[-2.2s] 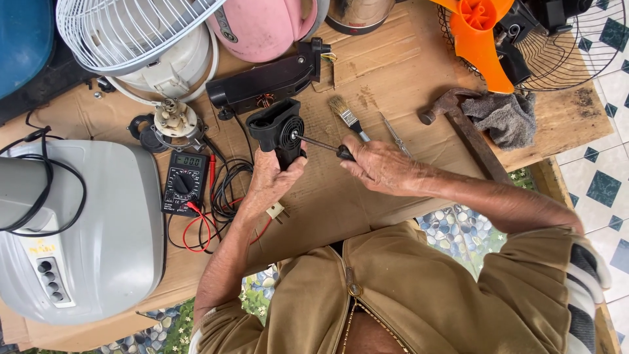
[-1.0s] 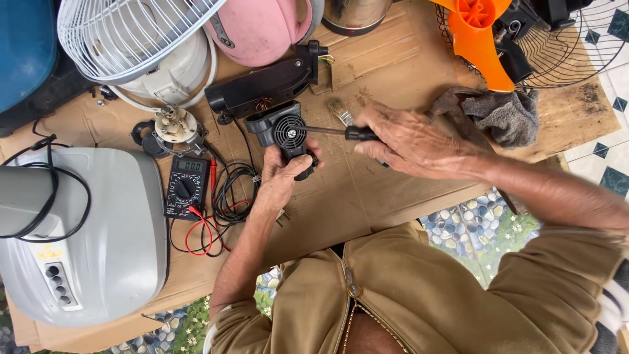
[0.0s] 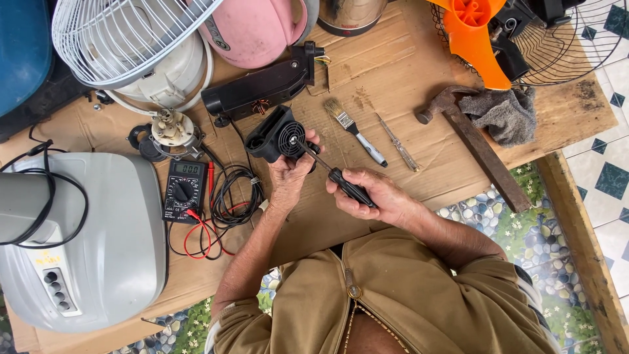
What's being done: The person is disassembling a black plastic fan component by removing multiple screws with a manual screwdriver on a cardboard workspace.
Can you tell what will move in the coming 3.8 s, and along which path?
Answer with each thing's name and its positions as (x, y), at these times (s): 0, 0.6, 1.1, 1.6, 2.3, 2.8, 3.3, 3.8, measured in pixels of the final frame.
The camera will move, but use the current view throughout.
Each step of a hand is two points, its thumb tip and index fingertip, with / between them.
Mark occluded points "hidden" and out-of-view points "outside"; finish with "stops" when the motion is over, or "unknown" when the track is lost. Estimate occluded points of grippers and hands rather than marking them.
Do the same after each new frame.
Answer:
black plastic fan neck joint: (280, 139) (281, 142) (283, 147) (290, 153) (280, 138) stops
black-handled screwdriver: (335, 175) (330, 182) (343, 172) (359, 158) (344, 162) (340, 167) (342, 168) (342, 152)
left hand: (314, 147)/(306, 132) (317, 149)/(299, 127) (322, 166)/(310, 144) (320, 179)/(309, 160) (316, 155)/(301, 135) (315, 151)/(298, 128) (311, 150)/(294, 127) (301, 157)/(290, 135)
right hand: (349, 170)/(334, 188) (343, 178)/(334, 195) (355, 168)/(342, 186) (367, 158)/(362, 167) (352, 166)/(344, 175) (350, 167)/(339, 180) (350, 169)/(338, 182) (346, 159)/(342, 166)

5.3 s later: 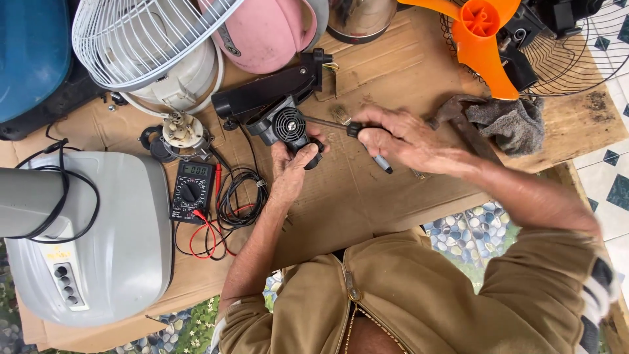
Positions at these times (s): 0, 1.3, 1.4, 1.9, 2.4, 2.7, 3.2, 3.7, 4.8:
black plastic fan neck joint: (284, 128) (291, 131) (293, 132) (296, 131) (301, 133) (297, 131) (291, 125) stops
black-handled screwdriver: (353, 129) (345, 172) (347, 168) (354, 137) (336, 119) (334, 141) (352, 139) (339, 132) (340, 131)
left hand: (317, 142)/(313, 130) (323, 150)/(318, 134) (320, 153)/(314, 132) (314, 157)/(305, 127) (316, 157)/(309, 133) (315, 149)/(306, 133) (315, 146)/(303, 122) (307, 143)/(301, 129) (309, 145)/(298, 129)
right hand: (362, 133)/(355, 132) (356, 170)/(344, 186) (358, 166)/(346, 183) (361, 137)/(363, 155) (352, 116)/(365, 117) (346, 142)/(343, 127) (360, 152)/(357, 139) (356, 132)/(349, 116) (360, 127)/(347, 112)

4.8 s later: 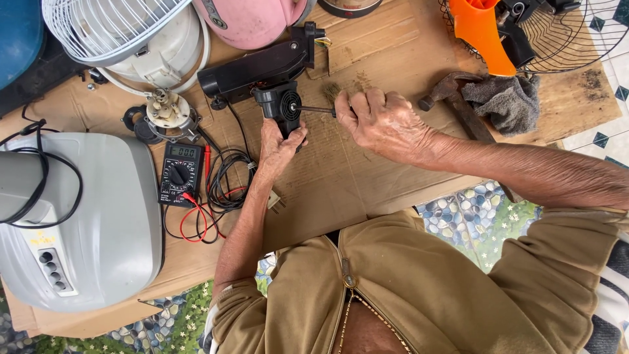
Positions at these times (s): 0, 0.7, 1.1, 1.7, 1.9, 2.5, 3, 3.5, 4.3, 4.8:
black-handled screwdriver: (336, 111) (334, 106) (338, 116) (339, 113) (339, 122) (337, 129) (337, 118) (339, 121) (344, 122) (339, 117)
left hand: (303, 128)/(292, 111) (300, 126)/(282, 97) (302, 130)/(278, 97) (302, 132)/(280, 101) (301, 131)/(277, 99) (299, 125)/(284, 100) (300, 126)/(290, 104) (301, 127)/(285, 101) (304, 134)/(291, 108) (305, 121)/(301, 118)
right hand: (357, 107)/(344, 91) (349, 103)/(342, 90) (350, 126)/(334, 109) (349, 124)/(339, 101) (349, 121)/(344, 134) (347, 126)/(344, 142) (356, 117)/(344, 98) (344, 128)/(351, 131) (353, 126)/(350, 133) (351, 124)/(338, 101)

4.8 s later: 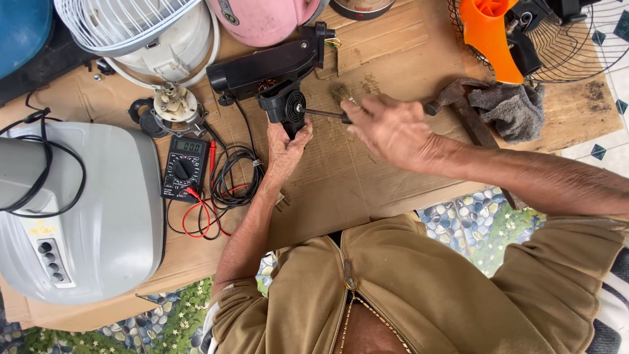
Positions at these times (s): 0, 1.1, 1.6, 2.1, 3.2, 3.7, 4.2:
black plastic fan neck joint: (284, 106) (280, 106) (280, 105) (281, 108) (274, 110) (273, 105) (299, 114)
black-handled screwdriver: (346, 117) (346, 125) (347, 117) (349, 122) (344, 129) (339, 114) (328, 138)
left hand: (311, 121)/(307, 118) (309, 127)/(290, 103) (305, 127)/(287, 101) (307, 126)/(293, 102) (299, 120)/(276, 96) (296, 123)/(284, 107) (320, 133)/(312, 111)
right hand: (358, 125)/(345, 101) (352, 125)/(355, 143) (353, 125)/(357, 122) (354, 127)/(359, 133) (351, 135)/(340, 137) (350, 114)/(327, 92) (342, 135)/(332, 139)

